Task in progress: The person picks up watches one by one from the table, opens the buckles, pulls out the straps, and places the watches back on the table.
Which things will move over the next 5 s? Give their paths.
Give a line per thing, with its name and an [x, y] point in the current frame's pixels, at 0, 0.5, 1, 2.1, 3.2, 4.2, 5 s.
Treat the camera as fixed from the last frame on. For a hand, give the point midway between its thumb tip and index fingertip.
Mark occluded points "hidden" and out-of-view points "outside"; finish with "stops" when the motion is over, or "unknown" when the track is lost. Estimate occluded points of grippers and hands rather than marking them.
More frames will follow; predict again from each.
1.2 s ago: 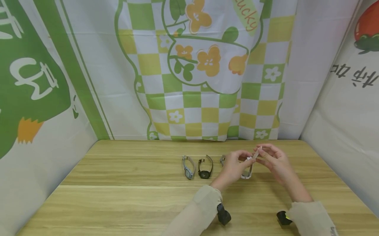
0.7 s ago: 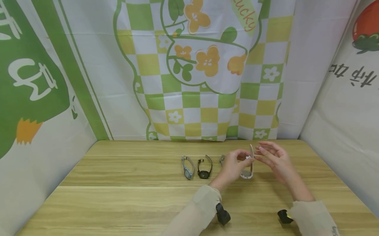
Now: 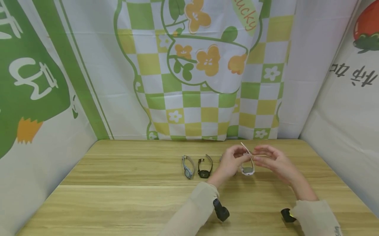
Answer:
left hand: [244, 153] [243, 151] [241, 148] stops

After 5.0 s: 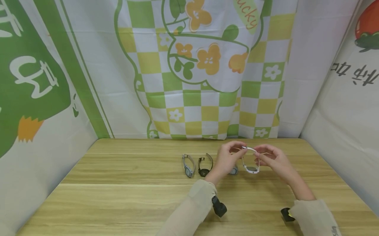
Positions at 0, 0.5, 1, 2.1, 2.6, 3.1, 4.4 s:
left hand: [240, 147] [240, 148] [241, 148] [242, 152] [243, 154] [242, 155] [240, 157]

